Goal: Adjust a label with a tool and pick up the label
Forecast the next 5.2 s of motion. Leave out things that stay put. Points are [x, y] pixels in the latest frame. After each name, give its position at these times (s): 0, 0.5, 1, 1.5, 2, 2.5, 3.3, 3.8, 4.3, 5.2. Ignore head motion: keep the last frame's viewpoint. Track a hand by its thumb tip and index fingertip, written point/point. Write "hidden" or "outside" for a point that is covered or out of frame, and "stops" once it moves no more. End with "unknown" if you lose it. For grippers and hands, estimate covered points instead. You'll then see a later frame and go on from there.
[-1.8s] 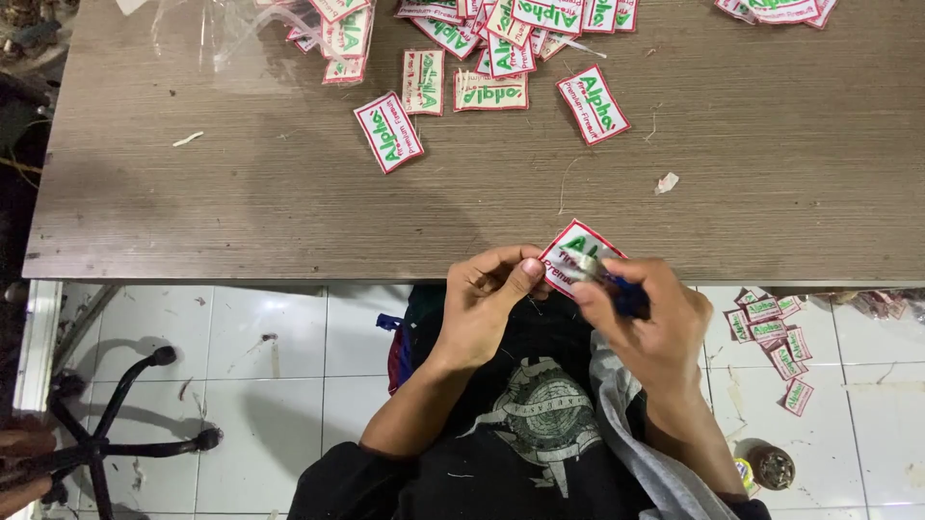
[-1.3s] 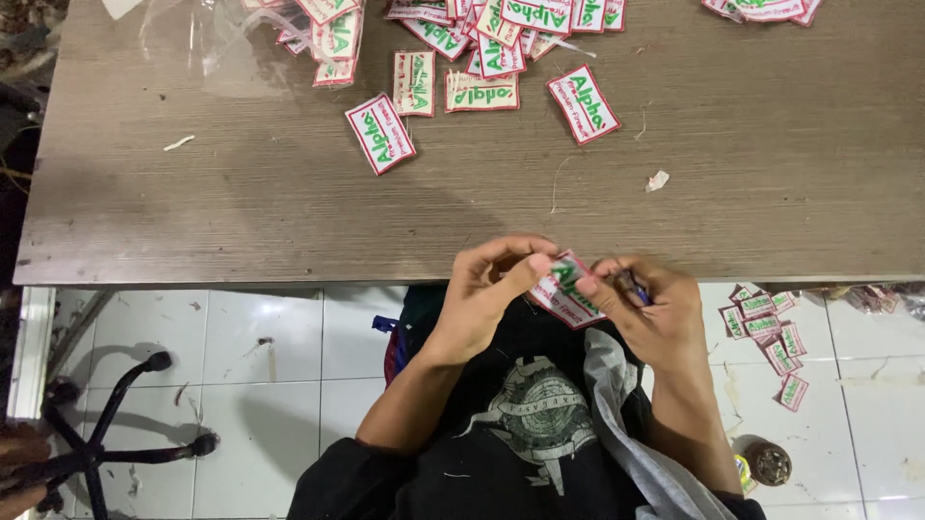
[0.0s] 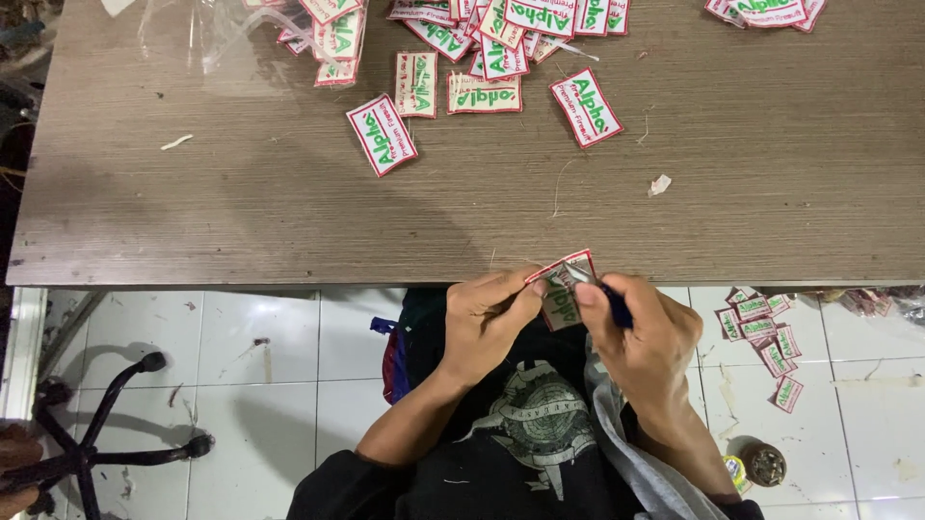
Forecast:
red-bordered Alpha label: [564, 289] [571, 299] [562, 310] [557, 299] [544, 274] [546, 265] [537, 255] [538, 266] stops
blue thread snips: [607, 296] [642, 282] [600, 301] [717, 238] [602, 282] [601, 312] [592, 269] [587, 275] [589, 285] [602, 292]
left hand: [542, 284]/[548, 271] [549, 293]/[551, 279] [549, 287]/[554, 291] [537, 279]/[542, 273] [535, 282]/[537, 272] [542, 275]/[541, 270] [538, 259]/[533, 239] [541, 271]/[535, 249] stops
right hand: [581, 292]/[598, 294] [633, 296]/[638, 265] [573, 295]/[600, 295] [700, 224]/[645, 229] [585, 283]/[604, 259] [547, 303]/[565, 262] [574, 269]/[597, 255] [574, 272]/[592, 269] [561, 282]/[587, 272] [581, 300]/[606, 281]

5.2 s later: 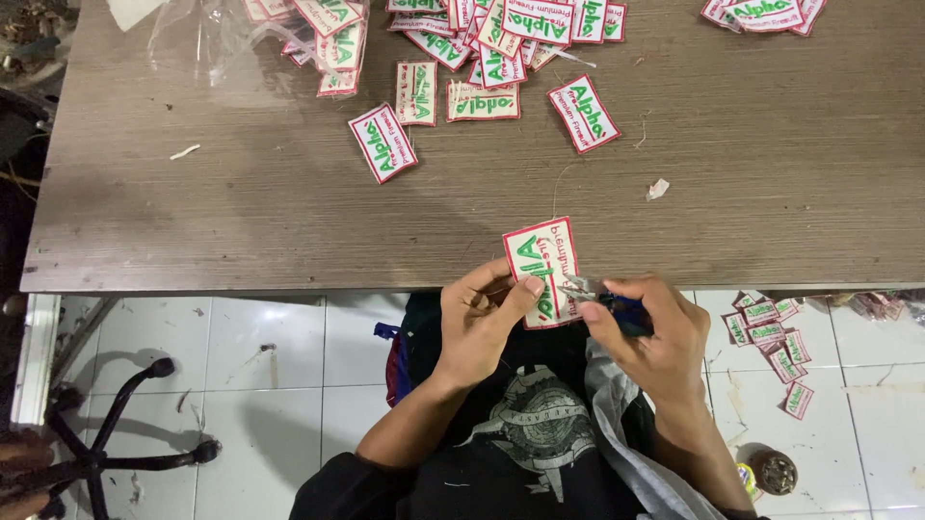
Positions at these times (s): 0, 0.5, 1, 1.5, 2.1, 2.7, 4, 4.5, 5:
red-bordered Alpha label: [545, 273] [548, 277] [561, 281] [568, 298] [563, 269] [549, 277] [535, 267] [539, 269] [519, 269]
blue thread snips: [607, 298] [606, 299] [707, 237] [620, 249] [611, 286] [653, 267] [600, 279] [604, 281] [593, 300]
left hand: [547, 279]/[543, 260] [553, 283]/[549, 264] [563, 289]/[558, 273] [559, 299]/[563, 281] [538, 285]/[549, 262] [563, 301]/[571, 305] [529, 265]/[533, 254] [531, 262]/[541, 252] [512, 275]/[524, 278]
right hand: [586, 305]/[610, 287] [583, 298]/[604, 292] [667, 208]/[641, 209] [558, 254]/[568, 242] [582, 284]/[607, 271] [581, 279]/[620, 287] [572, 284]/[602, 266] [584, 275]/[605, 279] [570, 296]/[603, 291]

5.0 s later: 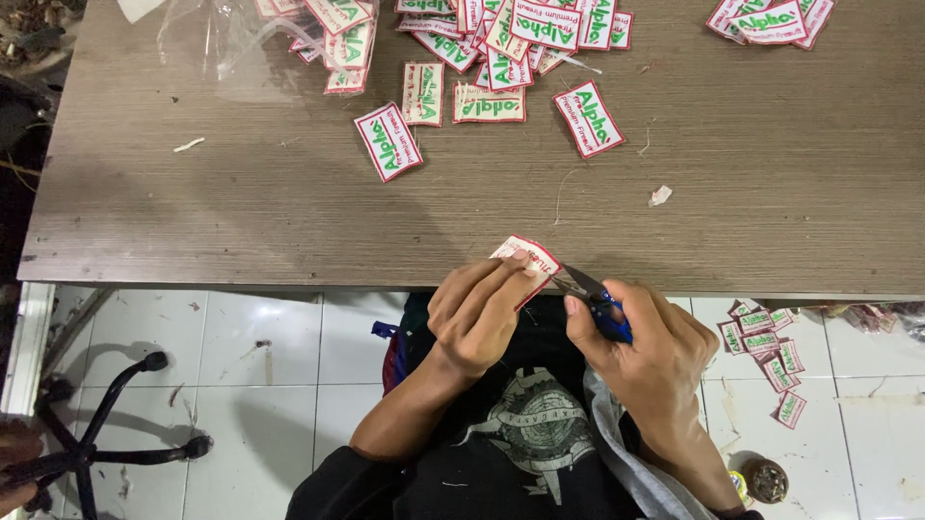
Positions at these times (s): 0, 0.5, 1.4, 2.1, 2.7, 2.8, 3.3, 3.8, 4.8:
red-bordered Alpha label: [526, 267] [527, 274] [532, 277] [532, 278] [545, 278] [550, 281] [548, 285] [555, 289] [555, 289]
blue thread snips: [597, 300] [610, 297] [608, 300] [593, 330] [593, 322] [593, 322] [595, 321] [590, 318] [615, 275]
left hand: [520, 272]/[531, 276] [506, 278]/[523, 295] [512, 282]/[529, 298] [521, 295]/[499, 323] [539, 293]/[524, 304] [541, 294]/[515, 302] [536, 293]/[504, 306] [539, 302]/[512, 305] [470, 210]/[480, 201]
right hand: [574, 296]/[607, 292] [585, 288]/[616, 291] [582, 294]/[618, 296] [568, 326]/[596, 322] [568, 319]/[602, 319] [569, 317]/[601, 316] [572, 315]/[605, 318] [571, 309]/[598, 317] [578, 271]/[589, 275]

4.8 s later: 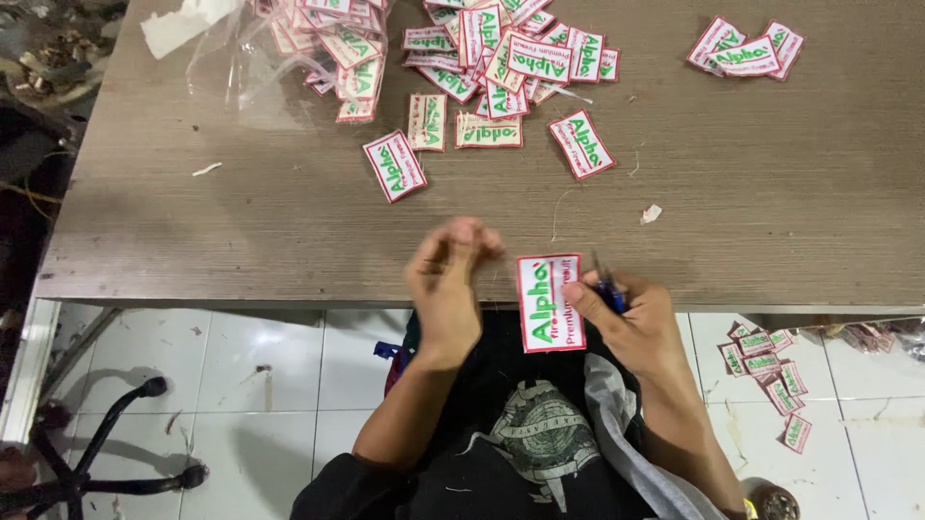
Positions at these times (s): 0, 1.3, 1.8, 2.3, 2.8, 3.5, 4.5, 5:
red-bordered Alpha label: [551, 303] [562, 253] [556, 281] [539, 277] [544, 282] [554, 282] [560, 244] [551, 242]
blue thread snips: [607, 289] [624, 273] [616, 301] [605, 291] [608, 298] [635, 296] [605, 284] [595, 284]
left hand: [470, 228]/[479, 219] [562, 286]/[563, 285] [570, 303]/[567, 290] [553, 290]/[552, 303] [547, 297]/[546, 305] [549, 302]/[543, 317] [551, 272]/[555, 261] [544, 272]/[547, 264]
right hand: [572, 286]/[583, 290] [604, 266]/[594, 277] [578, 284]/[587, 285] [580, 286]/[612, 277] [584, 296]/[601, 286] [635, 325]/[614, 277] [583, 280]/[617, 272] [578, 285]/[607, 278]

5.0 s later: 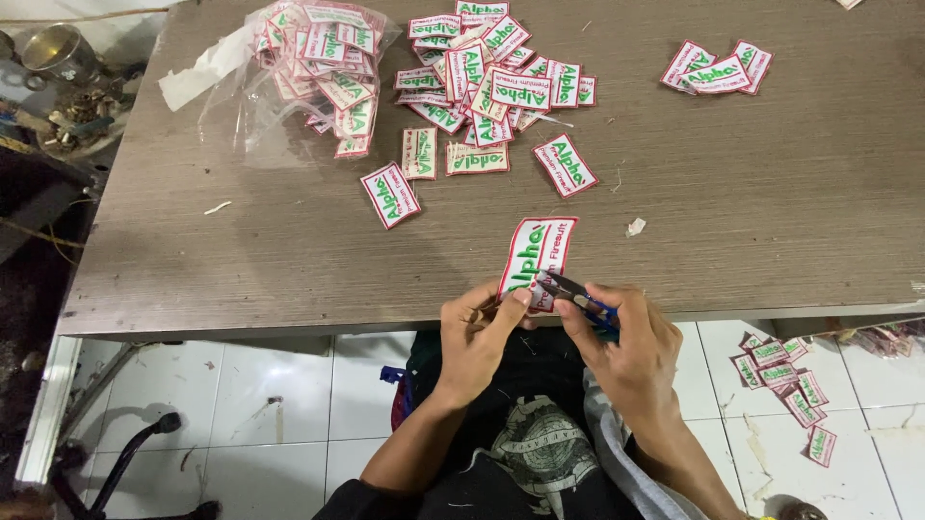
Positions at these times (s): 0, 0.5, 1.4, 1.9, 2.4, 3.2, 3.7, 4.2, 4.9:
red-bordered Alpha label: [536, 261] [531, 270] [542, 261] [560, 263] [578, 293] [542, 273] [534, 284] [548, 286] [674, 79]
blue thread snips: [581, 299] [579, 308] [580, 312] [627, 281] [669, 282] [804, 273] [808, 284] [711, 285] [667, 214]
left hand: [530, 290]/[534, 282] [528, 298]/[532, 290] [533, 299]/[540, 288] [533, 303]/[541, 294] [545, 327]/[552, 313] [532, 292]/[538, 283] [528, 299]/[528, 305] [538, 296]/[540, 309] [535, 307]/[545, 309]
right hand: [564, 301]/[591, 293] [566, 306]/[580, 300] [563, 308]/[586, 301] [654, 275]/[605, 274] [659, 248]/[633, 242] [831, 267]/[824, 236] [860, 288]/[840, 274] [728, 260]/[700, 252] [652, 163]/[652, 170]

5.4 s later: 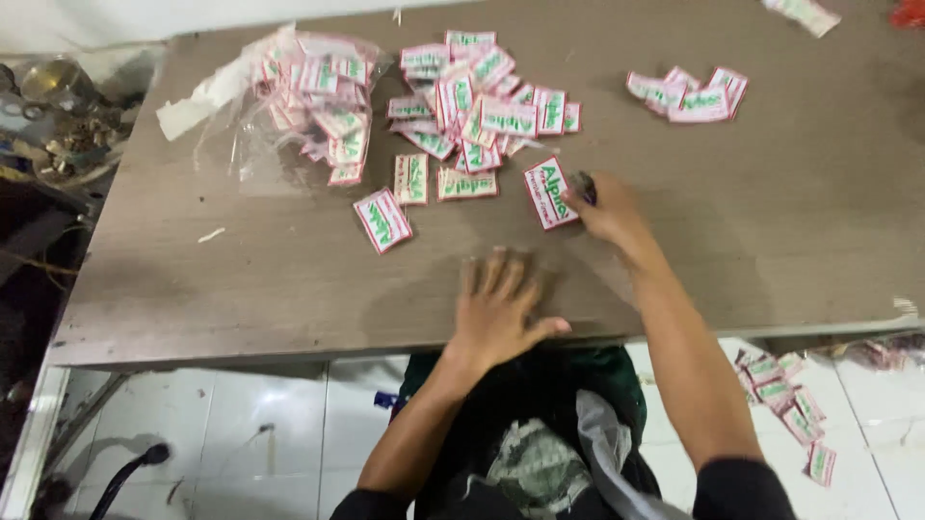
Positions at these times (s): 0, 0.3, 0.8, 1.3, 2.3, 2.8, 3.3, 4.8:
blue thread snips: [585, 189] [586, 248] [584, 317] [587, 324] [558, 327] [592, 357] [557, 346] [604, 329]
red-bordered Alpha label: [552, 194] [525, 245] [517, 328] [521, 329] [526, 331] [526, 336] [542, 311] [546, 330]
left hand: [566, 325]/[540, 282] [547, 289]/[518, 232] [525, 313]/[509, 269] [515, 316]/[512, 305] [521, 323]/[530, 315] [496, 312]/[494, 297] [517, 318]/[517, 300] [531, 335]/[536, 313]
right hand: [559, 195]/[577, 195] [553, 248]/[560, 267] [540, 315]/[546, 325] [548, 319]/[552, 323] [536, 330]/[559, 317] [546, 347]/[561, 339] [528, 372]/[554, 324] [566, 317]/[570, 336]

